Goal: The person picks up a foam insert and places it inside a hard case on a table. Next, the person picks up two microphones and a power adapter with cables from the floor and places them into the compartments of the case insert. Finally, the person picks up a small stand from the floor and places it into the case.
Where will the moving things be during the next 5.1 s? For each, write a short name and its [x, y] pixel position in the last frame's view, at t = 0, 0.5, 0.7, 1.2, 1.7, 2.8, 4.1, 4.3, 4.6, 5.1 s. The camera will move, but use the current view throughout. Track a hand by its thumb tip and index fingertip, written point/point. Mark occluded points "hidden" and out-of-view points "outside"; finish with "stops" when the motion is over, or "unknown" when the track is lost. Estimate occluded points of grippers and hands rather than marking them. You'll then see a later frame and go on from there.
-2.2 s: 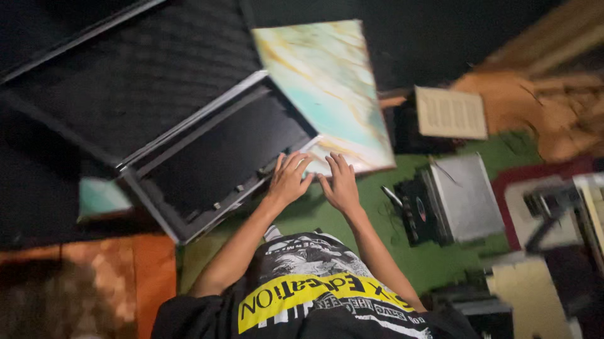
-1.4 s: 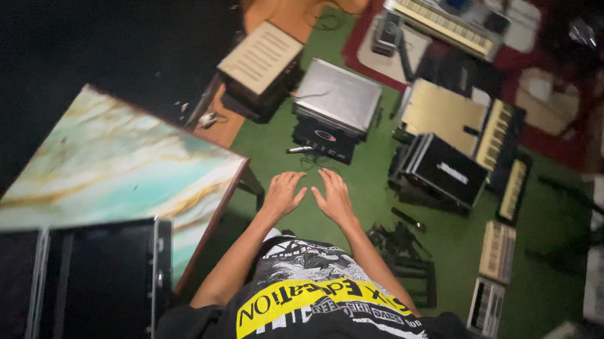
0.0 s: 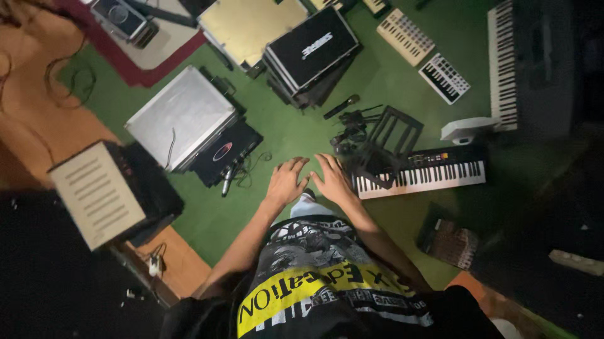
left hand: [309, 177]/[307, 159] [324, 154]/[329, 135] [327, 135]/[332, 120] [350, 114]/[359, 105] [389, 117]/[396, 107] [365, 136]/[363, 134] [354, 158]/[356, 148] [351, 157]/[353, 146] [350, 149]/[348, 141] [361, 145]/[361, 131]
right hand: [313, 173]/[318, 154] [331, 147]/[342, 132] [333, 136]/[344, 121] [353, 114]/[371, 104] [390, 122]/[400, 118] [370, 132]/[373, 134] [364, 144]/[365, 150] [363, 142]/[364, 146] [361, 148]/[360, 148] [371, 134]/[377, 133]

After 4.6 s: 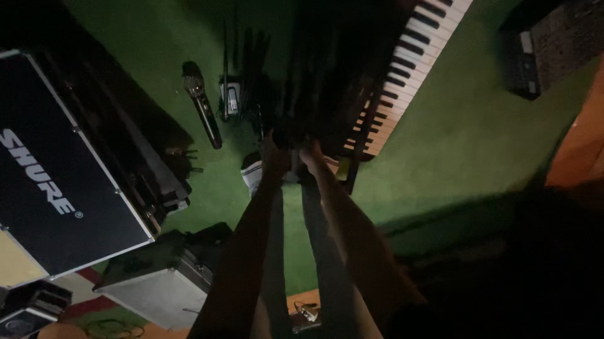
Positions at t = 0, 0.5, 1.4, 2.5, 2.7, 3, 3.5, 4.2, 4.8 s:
dark gray foam insert: [326, 96] [308, 105] [295, 338] outside outside outside outside outside outside
left hand: [289, 143]/[271, 130] [294, 149]/[267, 128] outside outside outside outside outside outside outside
right hand: [297, 136]/[295, 125] [286, 154]/[288, 138] outside outside outside outside outside outside outside

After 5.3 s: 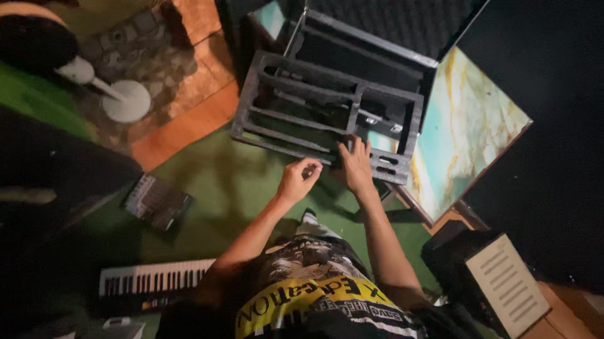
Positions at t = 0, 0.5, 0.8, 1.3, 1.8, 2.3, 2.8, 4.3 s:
dark gray foam insert: [327, 118] [345, 90] [350, 73] [355, 57] [360, 58] [357, 61] stops
left hand: [319, 169]/[318, 165] [335, 140]/[337, 117] [335, 113]/[339, 90] [340, 91]/[346, 74] [347, 94]/[348, 82] [345, 97]/[346, 86] [345, 98]/[345, 88] [324, 62]/[316, 40]
right hand: [334, 170]/[339, 140] [348, 145]/[354, 117] [352, 129]/[362, 102] [353, 108]/[364, 82] [359, 107]/[368, 84] [357, 106]/[367, 87] [352, 108]/[363, 90] [328, 63]/[340, 43]

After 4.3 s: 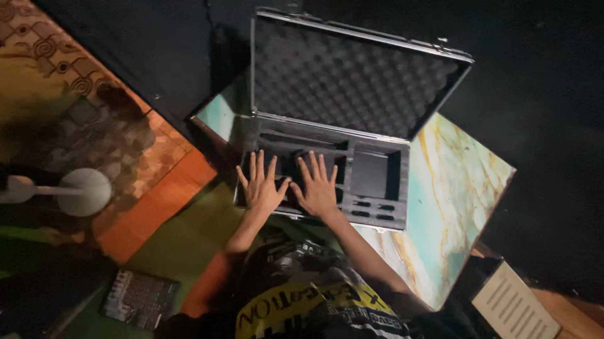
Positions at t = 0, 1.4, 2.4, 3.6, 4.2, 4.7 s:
dark gray foam insert: [324, 177] [323, 174] [332, 162] [332, 162] [332, 162] hidden
left hand: [287, 181]/[273, 158] [321, 201]/[320, 180] [316, 239]/[319, 218] [403, 329]/[423, 323] outside outside
right hand: [292, 183]/[301, 157] [327, 197]/[342, 175] [315, 242]/[329, 220] [409, 336]/[435, 331] outside outside

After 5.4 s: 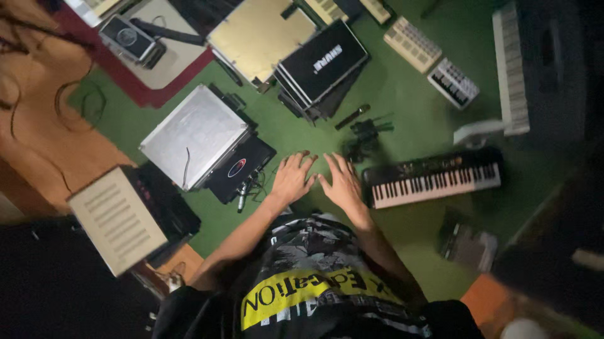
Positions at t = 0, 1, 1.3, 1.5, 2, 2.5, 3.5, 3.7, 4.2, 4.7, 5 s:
black handheld microphone: [352, 117] [352, 117] [352, 117] [352, 117] [352, 117] [352, 117] [352, 117] [352, 117] [353, 123] stops
left hand: [315, 177]/[315, 156] [383, 126]/[393, 114] [393, 115]/[400, 101] [393, 104]/[391, 99] [380, 89]/[371, 89] [362, 113]/[360, 108] [347, 135]/[349, 124] [344, 138]/[346, 130] [347, 145]/[344, 139] [347, 149]/[345, 142] [346, 144]/[344, 144]
right hand: [320, 177]/[327, 154] [393, 130]/[409, 113] [398, 123]/[412, 107] [402, 111]/[418, 94] [387, 98]/[395, 94] [370, 115]/[374, 116] [354, 130]/[355, 131] [355, 136]/[358, 139] [350, 140]/[359, 143] [353, 135]/[355, 138] [358, 133]/[356, 135]

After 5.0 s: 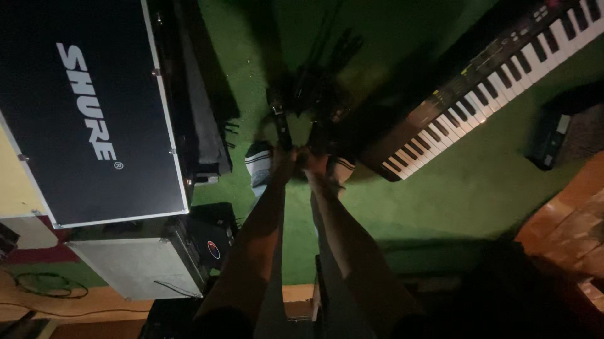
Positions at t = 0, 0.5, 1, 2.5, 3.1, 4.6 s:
black handheld microphone: [279, 119] [288, 151] [288, 281] hidden outside outside
black handheld microphone: [318, 141] [333, 177] outside outside outside outside
left hand: [296, 146]/[293, 144] [302, 168]/[291, 162] [309, 282]/[304, 262] outside outside outside
right hand: [299, 138]/[298, 139] [301, 198]/[298, 172] outside/[296, 321] outside outside outside

